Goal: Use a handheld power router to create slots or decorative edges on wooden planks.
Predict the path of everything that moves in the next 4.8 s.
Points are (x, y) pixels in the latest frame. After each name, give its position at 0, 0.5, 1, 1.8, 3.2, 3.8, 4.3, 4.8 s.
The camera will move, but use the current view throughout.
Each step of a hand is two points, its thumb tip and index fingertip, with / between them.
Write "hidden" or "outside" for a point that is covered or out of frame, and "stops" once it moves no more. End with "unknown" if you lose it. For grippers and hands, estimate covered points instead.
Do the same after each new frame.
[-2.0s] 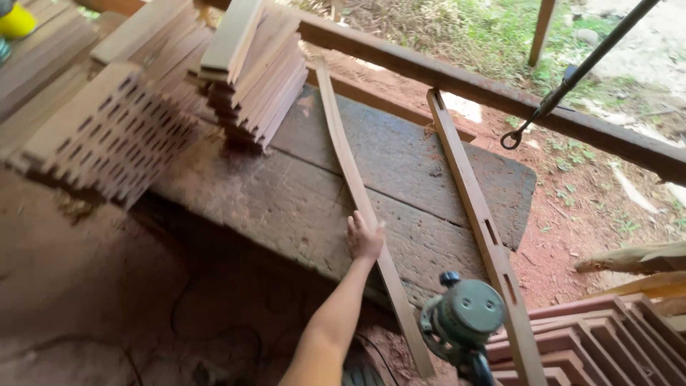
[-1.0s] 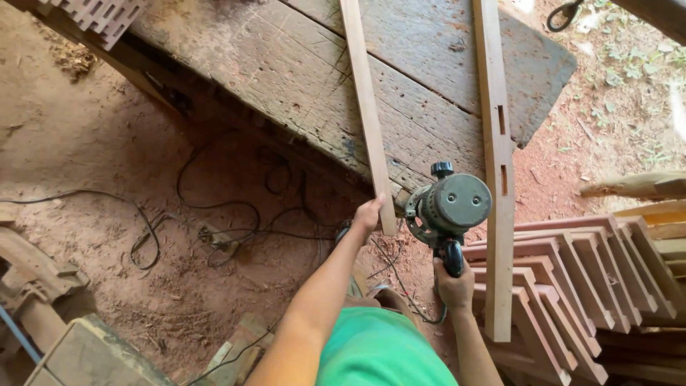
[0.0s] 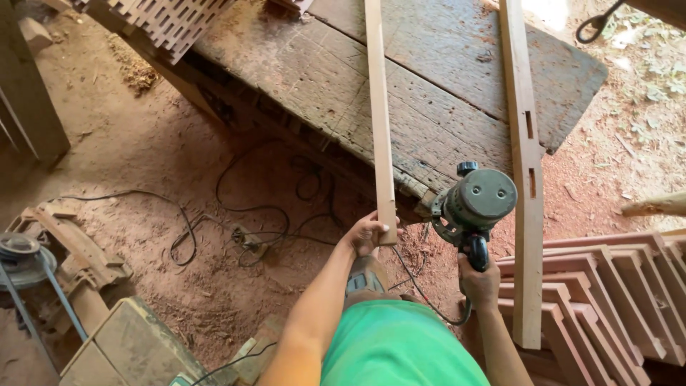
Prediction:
green handheld power router: (475, 205) (479, 207) (478, 208) (469, 223) (450, 179) (448, 168) stops
long curved wooden plank: (377, 75) (380, 74) (383, 75) (398, 88) (389, 88) (394, 87) (391, 99) (392, 124)
left hand: (387, 228)/(393, 212) (377, 212)/(395, 214) (389, 213)/(398, 210) (426, 212)/(400, 193) (420, 196)/(410, 187) (416, 185)/(405, 180) (416, 185)/(401, 172) (415, 185)/(402, 166)
right hand: (458, 253)/(464, 260) (463, 256)/(467, 258) (463, 257)/(467, 256) (454, 273)/(455, 272) (445, 228)/(450, 233) (447, 221)/(449, 218) (446, 223)/(448, 219) (442, 227)/(443, 223)

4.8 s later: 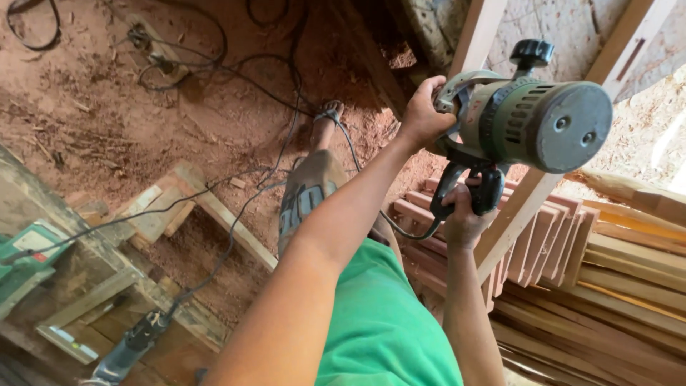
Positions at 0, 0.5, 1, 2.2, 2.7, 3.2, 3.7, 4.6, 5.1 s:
green handheld power router: (514, 124) (526, 107) (518, 120) (513, 146) (510, 135) (507, 118) (508, 91) outside outside
long curved wooden plank: (486, 13) (477, 27) (465, 35) (463, 19) (466, 19) (466, 16) outside outside outside
left hand: (453, 116)/(447, 80) (458, 119)/(453, 124) (451, 123)/(446, 100) (412, 104)/(405, 87) (444, 130)/(442, 96) (439, 125)/(441, 98) (431, 153)/(434, 123) (426, 159)/(425, 128) (422, 169)/(422, 138)
right hand: (463, 185)/(468, 182) (471, 172)/(477, 167) (460, 184)/(469, 178) (469, 207)/(474, 204) (462, 195)/(456, 198) (465, 181)/(449, 197) (466, 155)/(450, 177) (491, 77)/(494, 74) (501, 20)/(499, 21)

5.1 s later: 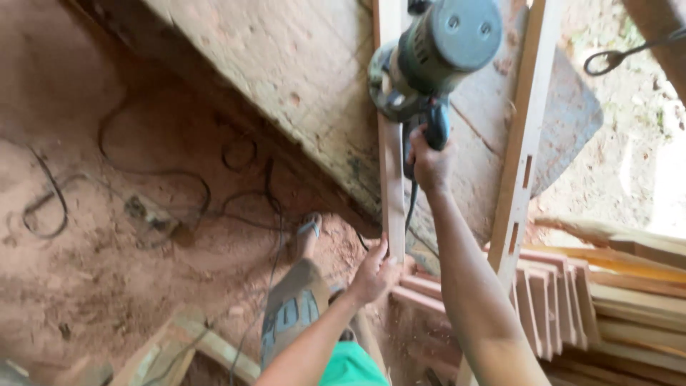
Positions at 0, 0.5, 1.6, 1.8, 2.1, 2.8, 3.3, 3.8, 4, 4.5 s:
green handheld power router: (431, 62) (435, 116) (440, 235) (438, 215) (435, 164) (429, 139) (427, 218) (432, 146) (435, 138) (432, 191)
long curved wooden plank: (387, 34) (392, 36) (373, 89) (374, 87) (375, 87) (380, 53) (382, 43) (384, 70) stops
left hand: (399, 262)/(391, 233) (401, 244)/(395, 216) (352, 200)/(389, 198) (355, 205)/(393, 207) (357, 206)/(387, 204) (350, 204)/(383, 207) (347, 208)/(389, 221) (403, 320)/(392, 274) (387, 302)/(376, 260) (369, 324)/(367, 322)
right hand: (416, 137)/(415, 138) (417, 188)/(418, 183) (414, 290)/(418, 286) (414, 274)/(419, 269) (413, 231)/(416, 225) (410, 210)/(412, 203) (407, 280)/(410, 271) (414, 214)/(416, 205) (414, 209)/(415, 199) (408, 257)/(412, 245)

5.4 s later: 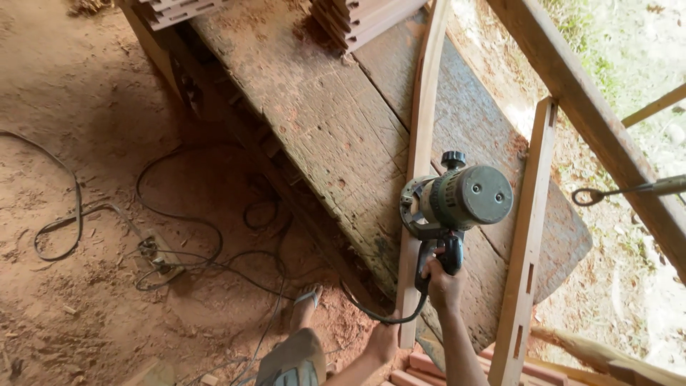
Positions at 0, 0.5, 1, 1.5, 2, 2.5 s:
green handheld power router: (454, 202) (452, 205) (452, 282) (458, 265) (460, 233) (459, 201)
long curved wooden plank: (419, 161) (422, 164) (418, 184) (408, 198) (404, 187) (406, 176)
left hand: (394, 309)/(405, 332) (401, 317)/(407, 334) outside/(402, 365) outside/(393, 338) (419, 385)/(403, 341) (420, 385)/(399, 333)
right hand: (432, 261)/(435, 254) (429, 265)/(431, 258) (430, 345)/(434, 333) (435, 328)/(438, 316) (440, 297)/(443, 284) (439, 262)/(444, 252)

